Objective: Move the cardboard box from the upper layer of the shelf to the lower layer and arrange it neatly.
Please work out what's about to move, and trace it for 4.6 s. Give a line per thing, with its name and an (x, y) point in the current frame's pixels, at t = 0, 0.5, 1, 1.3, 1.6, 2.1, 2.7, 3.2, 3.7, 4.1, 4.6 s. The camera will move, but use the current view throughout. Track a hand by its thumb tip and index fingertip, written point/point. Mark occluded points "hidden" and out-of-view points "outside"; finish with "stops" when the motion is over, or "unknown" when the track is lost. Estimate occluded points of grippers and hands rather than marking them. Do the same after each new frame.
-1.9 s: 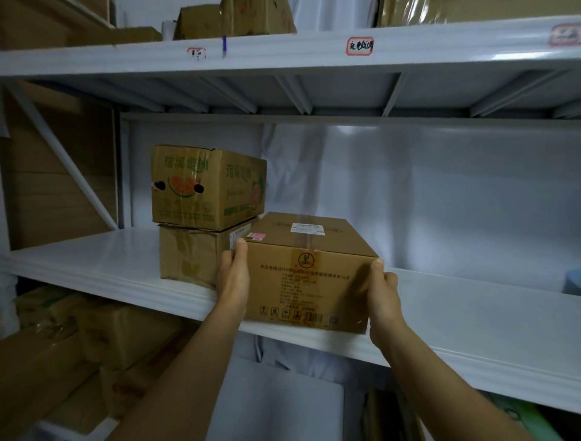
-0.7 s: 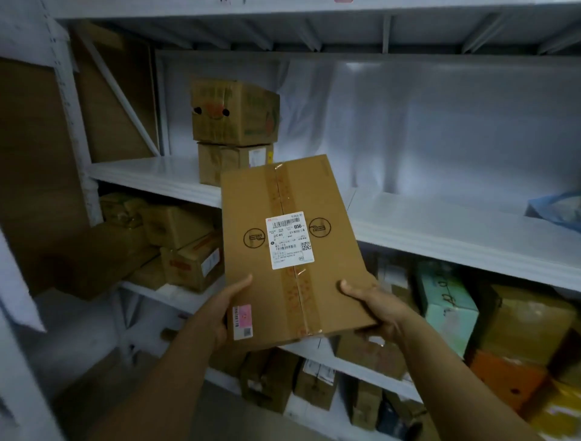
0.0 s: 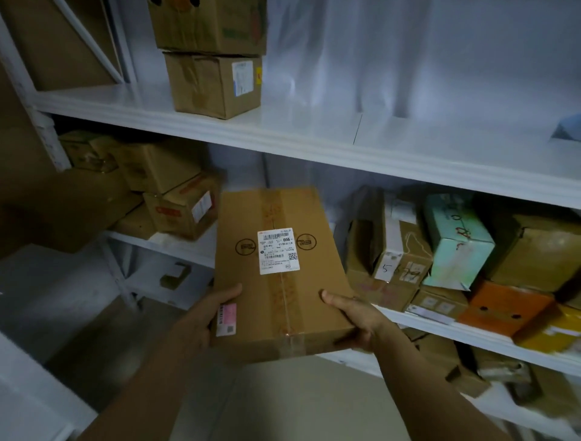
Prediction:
flat cardboard box with pink sticker: (281, 271) (296, 243) (307, 228) (313, 226) (314, 226) (320, 216) stops
pomelo carton with green lettering: (209, 23) (209, 23) (209, 23) (209, 23) (209, 23) (209, 23) (209, 23) (209, 24) (216, 20) (244, 34) (270, 90)
left hand: (247, 289)/(245, 289) (271, 253)/(268, 252) (276, 250)/(271, 242) (283, 249)/(279, 240) (285, 246)/(280, 240) (273, 220)/(279, 230) (174, 55)/(175, 63) outside outside outside (217, 46)/(239, 46)
right hand: (315, 294)/(324, 296) (322, 268)/(328, 272) (321, 264)/(320, 274) (332, 261)/(324, 270) (331, 260)/(326, 270) (305, 226)/(300, 226) (248, 61)/(240, 63) outside/(233, 14) outside/(231, 1) (315, 7)/(280, 7) (340, 45)/(294, 79)

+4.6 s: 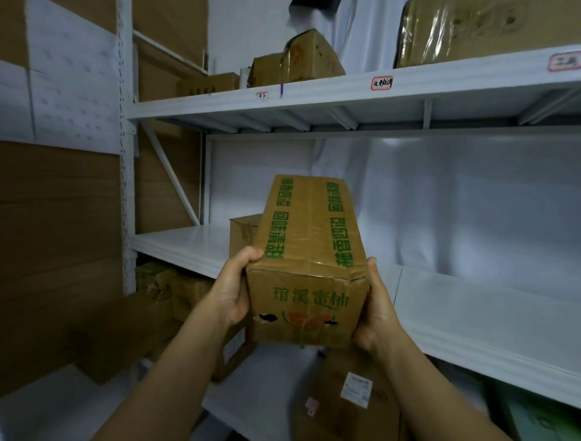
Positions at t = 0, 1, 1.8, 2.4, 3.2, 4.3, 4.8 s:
pomelo carton with green lettering: (308, 264) outside (389, 412) (404, 409) (407, 410) (410, 399) (410, 399)
small cardboard box with yellow sticker: (243, 234) (243, 234) (243, 234) (243, 234) (243, 234) (243, 234) (267, 244)
left hand: (263, 250)/(281, 250) outside (365, 370)/(369, 371) (388, 372)/(380, 366) (385, 376)/(384, 377) (237, 265)/(242, 271) (235, 221)/(237, 229)
right hand: (366, 254)/(328, 266) outside (438, 390)/(409, 393) (440, 402)/(449, 387) (443, 408)/(450, 392) (293, 261)/(287, 263) (268, 246)/(285, 240)

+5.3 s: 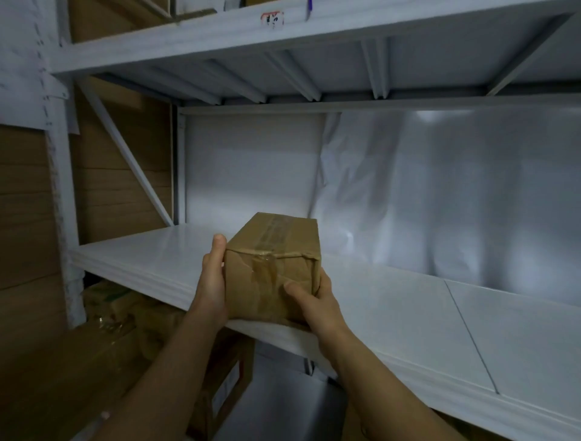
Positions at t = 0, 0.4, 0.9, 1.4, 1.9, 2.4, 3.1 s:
small cardboard box with yellow sticker: (273, 268) (272, 319) (284, 428) outside outside outside outside
left hand: (218, 231)/(238, 246) (223, 312)/(251, 310) outside outside outside outside outside
right hand: (282, 282)/(305, 264) (356, 338)/(338, 333) outside outside outside outside outside

